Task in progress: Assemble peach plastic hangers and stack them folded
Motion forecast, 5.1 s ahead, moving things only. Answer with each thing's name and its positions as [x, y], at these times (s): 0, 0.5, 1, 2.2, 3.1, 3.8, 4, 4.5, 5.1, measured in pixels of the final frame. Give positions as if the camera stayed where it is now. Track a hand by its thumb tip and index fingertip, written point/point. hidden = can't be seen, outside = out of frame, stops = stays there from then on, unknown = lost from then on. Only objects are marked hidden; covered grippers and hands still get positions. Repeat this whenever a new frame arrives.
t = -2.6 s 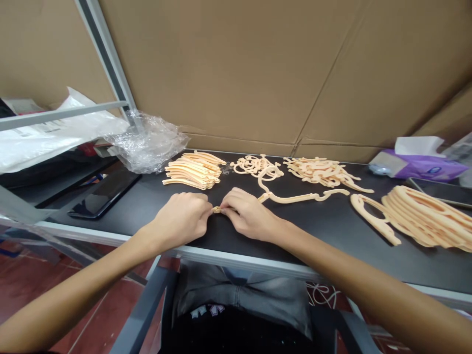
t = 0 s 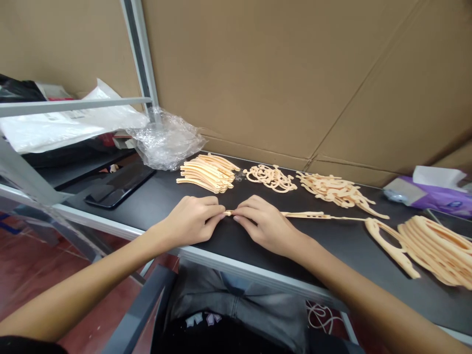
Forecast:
peach plastic folding hanger: [282, 213] [288, 212] [291, 216] [297, 219] [292, 233] [286, 237] [284, 237] [283, 242] [281, 240]
left hand: [223, 214]/[218, 220] [223, 213]/[220, 219] [226, 216]/[223, 214] [228, 218]/[223, 222] [228, 221]/[226, 225] [229, 221]/[225, 226] [229, 217]/[222, 224] stops

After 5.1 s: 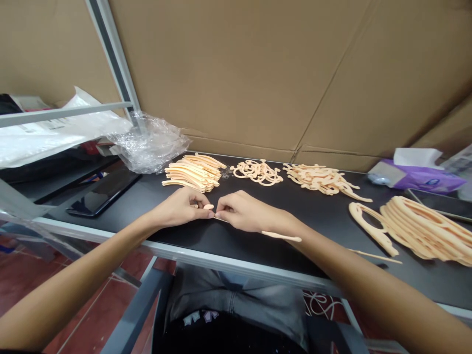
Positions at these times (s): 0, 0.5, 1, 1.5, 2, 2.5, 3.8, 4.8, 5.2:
peach plastic folding hanger: [265, 233] [272, 229] [271, 228] [275, 235] [277, 236] [278, 237] [279, 232] [277, 229] [278, 222]
peach hanger end extension: [198, 206] [198, 207] [197, 208] [196, 214] [198, 214] [199, 217] [201, 215] [203, 213] [206, 211]
left hand: [216, 215]/[209, 218] [216, 216]/[209, 219] [214, 212]/[210, 218] [206, 215]/[210, 218] [206, 215]/[208, 218] [207, 216]/[206, 220] [212, 216]/[202, 227] [211, 214]/[206, 221] [218, 213]/[215, 217]
right hand: [217, 215]/[218, 221] [220, 217]/[220, 222] [221, 215]/[218, 222] [225, 215]/[221, 223] [226, 214]/[223, 222] [224, 217]/[226, 225] [226, 216]/[226, 224] [229, 213]/[226, 221] [228, 213]/[224, 219]

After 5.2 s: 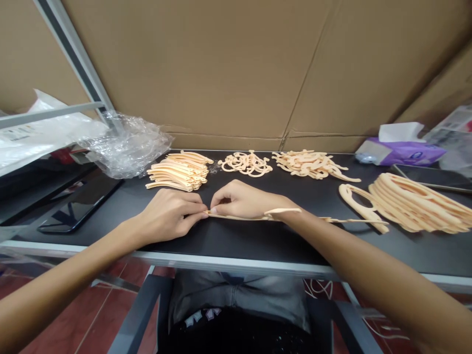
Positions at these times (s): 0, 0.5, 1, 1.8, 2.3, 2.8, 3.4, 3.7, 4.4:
peach plastic folding hanger: [268, 214] [255, 189] [248, 176] [237, 194] [235, 194] [236, 197] stops
peach hanger end extension: [193, 212] [172, 207] [166, 203] [169, 216] [154, 214] [154, 217] [155, 216] [154, 216] [166, 213]
left hand: [206, 212]/[204, 217] [191, 205]/[194, 209] [190, 201]/[187, 209] [191, 208]/[190, 208] [224, 206]/[222, 206] [223, 208]/[221, 210] [224, 209]/[220, 213] [224, 209]/[223, 211] [182, 215]/[172, 211]
right hand: [217, 211]/[214, 218] [257, 186]/[258, 196] [291, 208]/[290, 208] [290, 209]/[286, 209] [287, 207]/[298, 217] [282, 214]/[292, 212] [286, 211]/[281, 204] [284, 211]/[276, 208] [284, 211]/[276, 209]

